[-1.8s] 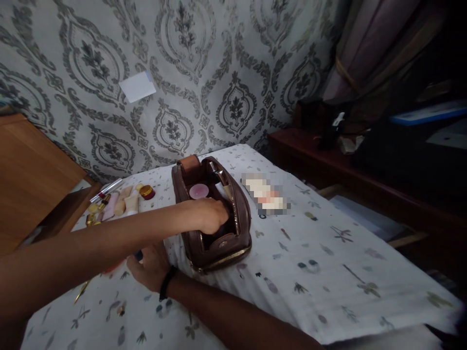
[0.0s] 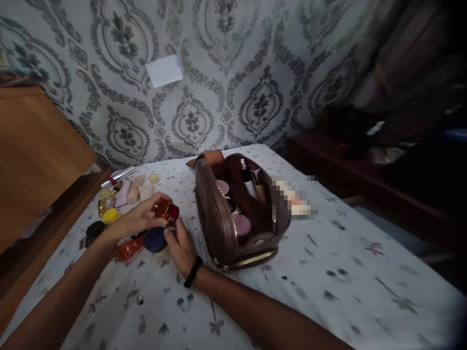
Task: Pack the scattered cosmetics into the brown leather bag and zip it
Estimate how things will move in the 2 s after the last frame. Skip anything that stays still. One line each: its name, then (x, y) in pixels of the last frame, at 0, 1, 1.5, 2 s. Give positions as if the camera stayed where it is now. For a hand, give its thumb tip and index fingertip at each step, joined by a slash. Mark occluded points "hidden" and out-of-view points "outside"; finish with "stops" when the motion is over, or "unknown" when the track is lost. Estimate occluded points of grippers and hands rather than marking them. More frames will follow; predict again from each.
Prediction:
red jar with gold lid: (166, 211) (243, 184) hidden hidden
left hand: (169, 219)/(171, 201) (245, 195)/(249, 173) (241, 207)/(229, 195) (236, 208)/(231, 192)
right hand: (165, 230)/(165, 216) (163, 234)/(164, 219) (162, 234)/(161, 223) (163, 235)/(160, 225)

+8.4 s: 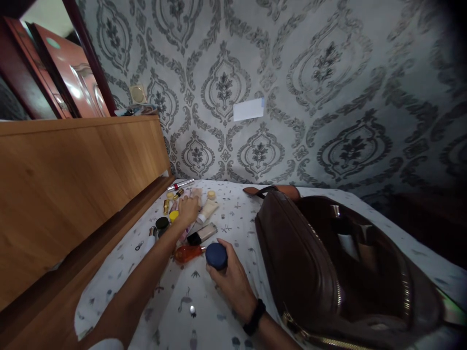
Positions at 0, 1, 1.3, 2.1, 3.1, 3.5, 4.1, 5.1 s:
small yellow-lidded jar: (174, 216) (174, 216) (174, 216) (154, 213) stops
left hand: (197, 206)/(196, 202) (175, 206)/(174, 206) (167, 218)/(164, 212) (158, 211)/(155, 208) (182, 233)/(188, 227) (180, 228)/(184, 223) (183, 223)/(184, 220) (196, 234)/(197, 224)

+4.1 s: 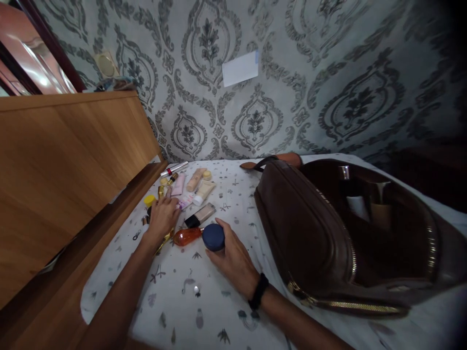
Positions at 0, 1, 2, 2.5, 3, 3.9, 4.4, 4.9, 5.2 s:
orange translucent bottle: (188, 236) (188, 234) (187, 227) (185, 230) (189, 227) (181, 228) (183, 227) (187, 226) (188, 227)
left hand: (179, 207)/(180, 204) (195, 216)/(194, 207) (188, 233)/(189, 227) (191, 217)/(193, 218) (192, 232)/(192, 226) (183, 220)/(187, 218) (183, 221)/(184, 218) (191, 222)/(186, 219) (193, 221)/(188, 219)

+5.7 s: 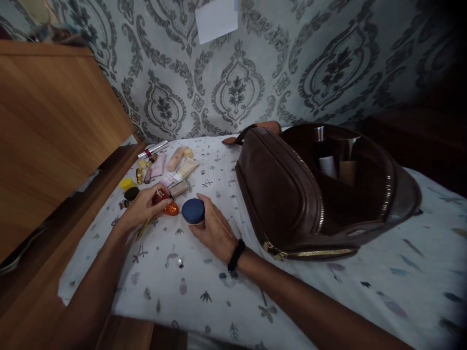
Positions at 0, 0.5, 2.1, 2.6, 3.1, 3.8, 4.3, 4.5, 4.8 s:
orange translucent bottle: (167, 204) (167, 205) hidden (177, 161) (448, 96) (394, 195) hidden hidden hidden
right hand: (193, 224)/(195, 195) (187, 225)/(197, 193) (206, 248)/(207, 204) (216, 255)/(205, 211) (212, 252)/(205, 218) (208, 250)/(205, 218) (206, 251)/(204, 221) stops

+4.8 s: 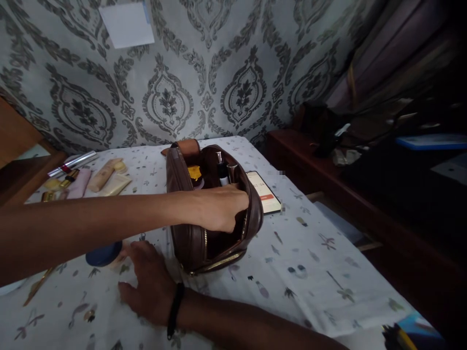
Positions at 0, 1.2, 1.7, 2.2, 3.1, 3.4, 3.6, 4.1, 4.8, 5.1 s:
cream jar with blue lid: (105, 255) (105, 255) (105, 255) (105, 255) (105, 255) (105, 255) (105, 255) (105, 255) (86, 229) (206, 175)
left hand: (230, 227)/(240, 227) (237, 227)/(235, 228) (234, 225)/(236, 222) (232, 221)/(237, 222) (235, 229)/(237, 226) (223, 208)/(225, 213) (208, 187)/(213, 199) (88, 219)/(97, 214) (89, 239)/(84, 207) (218, 192)/(213, 145)
right hand: (117, 290)/(116, 257) (117, 290)/(114, 263) (118, 290)/(114, 265) (118, 291)/(115, 265) (115, 290)/(114, 267) (117, 291)/(114, 266) (119, 287)/(111, 268) (129, 272)/(113, 263) (132, 272)/(121, 258) (130, 275)/(121, 264)

